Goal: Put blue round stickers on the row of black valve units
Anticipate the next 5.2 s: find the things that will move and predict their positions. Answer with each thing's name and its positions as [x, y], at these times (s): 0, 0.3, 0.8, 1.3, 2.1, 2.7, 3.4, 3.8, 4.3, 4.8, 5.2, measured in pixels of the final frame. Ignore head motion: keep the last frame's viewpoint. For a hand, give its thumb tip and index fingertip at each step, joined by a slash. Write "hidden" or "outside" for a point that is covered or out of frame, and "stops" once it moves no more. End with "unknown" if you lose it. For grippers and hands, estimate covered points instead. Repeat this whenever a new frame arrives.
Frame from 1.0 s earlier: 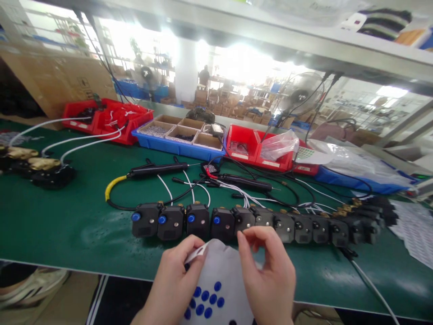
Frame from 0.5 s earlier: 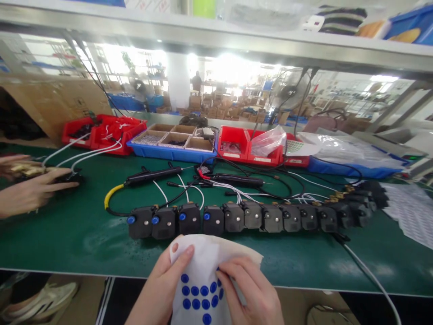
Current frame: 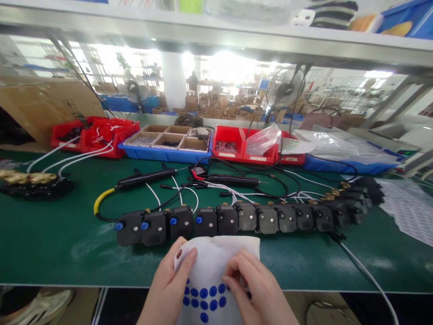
white sticker backing sheet: [211, 280] [235, 287] [238, 289] [236, 289] [238, 287] [247, 284] [265, 285] [265, 279] [268, 281] stops
blue round sticker: hidden [244, 217] [223, 215] stops
blue round sticker: hidden hidden hidden hidden hidden [232, 262] [253, 271] [258, 266] [244, 211] stops
left hand: [196, 246]/[195, 258] [217, 258]/[224, 270] [213, 273]/[230, 270] [213, 272]/[227, 272] [219, 263]/[228, 273] [240, 263]/[227, 270] [255, 266]/[251, 278] [251, 260]/[246, 277] [244, 254]/[239, 222] [253, 261]/[239, 222] [252, 261]/[241, 221]
right hand: [233, 268]/[232, 284] [250, 217]/[249, 224] [229, 215]/[228, 224] [227, 217]/[226, 226] [226, 217]/[229, 227] [264, 250]/[263, 256] [257, 274]/[257, 277] [264, 266]/[268, 276] [250, 211]/[250, 220] [248, 211]/[248, 220] [247, 211]/[247, 219]

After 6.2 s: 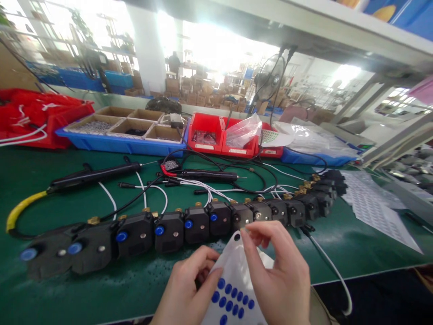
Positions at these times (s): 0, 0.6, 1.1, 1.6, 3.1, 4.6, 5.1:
white sticker backing sheet: [235, 289] [254, 281] [256, 292] [256, 293] [263, 277] [278, 297] [273, 295]
blue round sticker: hidden hidden hidden hidden [246, 284] [257, 213] [257, 213]
left hand: [220, 267]/[225, 267] [237, 267]/[234, 278] [234, 257]/[223, 221] [234, 257]/[225, 222] [253, 261]/[240, 267] [264, 259]/[245, 218] [270, 258]/[245, 219]
right hand: [247, 233]/[245, 234] [240, 285]/[238, 293] [248, 221]/[245, 228] [244, 219]/[241, 226] [254, 288]/[248, 292] [264, 212]/[261, 219] [263, 211]/[262, 220]

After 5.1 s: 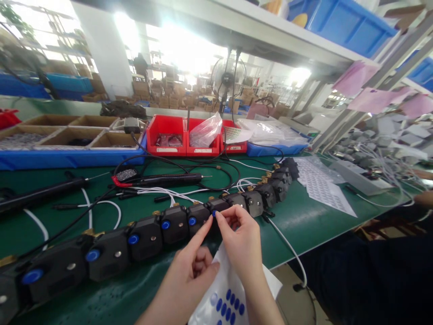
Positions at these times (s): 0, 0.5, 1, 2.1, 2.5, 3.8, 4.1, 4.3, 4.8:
white sticker backing sheet: [229, 296] [224, 295] [225, 294] [241, 278] [240, 276] [253, 271] [253, 271] [253, 272] [257, 265]
blue round sticker: hidden hidden [225, 276] [233, 260] [231, 254] [234, 204] stops
left hand: [222, 258]/[208, 221] [219, 279]/[214, 281] [226, 282]/[225, 285] [237, 248]/[232, 262] [233, 243]/[228, 256] [239, 245]/[224, 212] [239, 246]/[225, 213] [240, 245]/[226, 213] [245, 243]/[237, 252]
right hand: [218, 211]/[219, 220] [241, 251]/[238, 262] [233, 278]/[226, 283] [237, 256]/[238, 264] [235, 257]/[233, 260] [237, 203]/[234, 209] [236, 203]/[235, 210] [235, 202]/[235, 211] [253, 253]/[249, 253]

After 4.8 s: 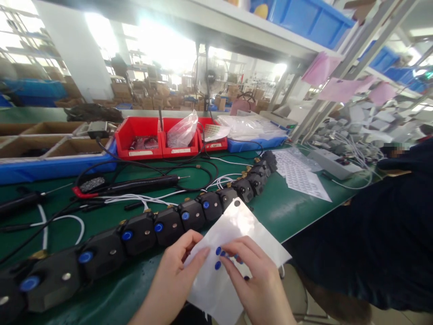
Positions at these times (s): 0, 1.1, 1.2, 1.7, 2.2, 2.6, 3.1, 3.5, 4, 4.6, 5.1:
white sticker backing sheet: [227, 266] [237, 262] [238, 267] [243, 266] [243, 267] [239, 259] [238, 266] [235, 261] [244, 257] stops
blue round sticker: [219, 251] [236, 238] [239, 214] [226, 198] stops
blue round sticker: hidden hidden hidden hidden hidden [242, 241] [238, 246] [236, 245] [254, 197] [244, 189] [242, 189]
left hand: [213, 245]/[208, 255] [223, 242]/[222, 248] [222, 242]/[221, 223] [225, 240]/[216, 206] [226, 236]/[216, 207] [227, 233]/[228, 232] [230, 232]/[217, 244] [227, 227]/[217, 241] [222, 236]/[215, 251] stops
right hand: [224, 254]/[220, 254] [236, 236]/[240, 242] [242, 212]/[243, 219] [228, 195]/[228, 200] [227, 195]/[227, 201] [249, 211]/[247, 213] [243, 246]/[239, 250] [240, 244]/[238, 251] [258, 196]/[256, 202] [246, 186]/[246, 191] [244, 186]/[245, 192]

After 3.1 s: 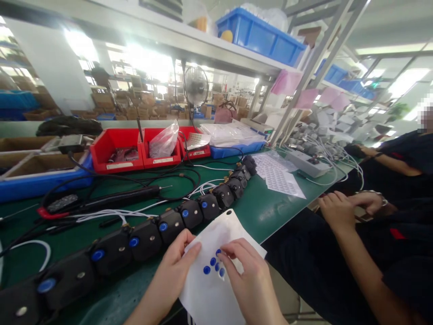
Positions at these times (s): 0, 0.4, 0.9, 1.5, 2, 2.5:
white sticker backing sheet: [216, 273] [215, 269] [224, 263] [222, 265] stops
blue round sticker: [219, 253] [217, 251] [232, 202] [223, 195] stops
left hand: [207, 239]/[197, 253] [204, 235]/[197, 251] [202, 244]/[196, 260] stops
right hand: [223, 252]/[219, 257] [220, 250]/[219, 257] [235, 202]/[235, 207] [224, 192]/[226, 197] [223, 193]/[225, 198] [232, 212]/[231, 215]

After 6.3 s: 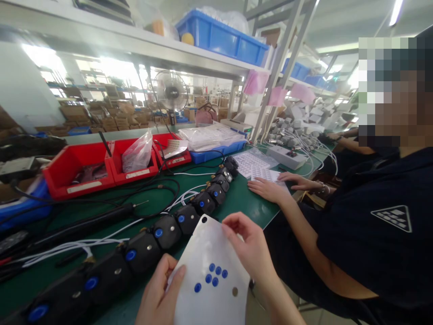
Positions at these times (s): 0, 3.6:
right hand: [221, 226]/[222, 228] [221, 244]/[221, 249]

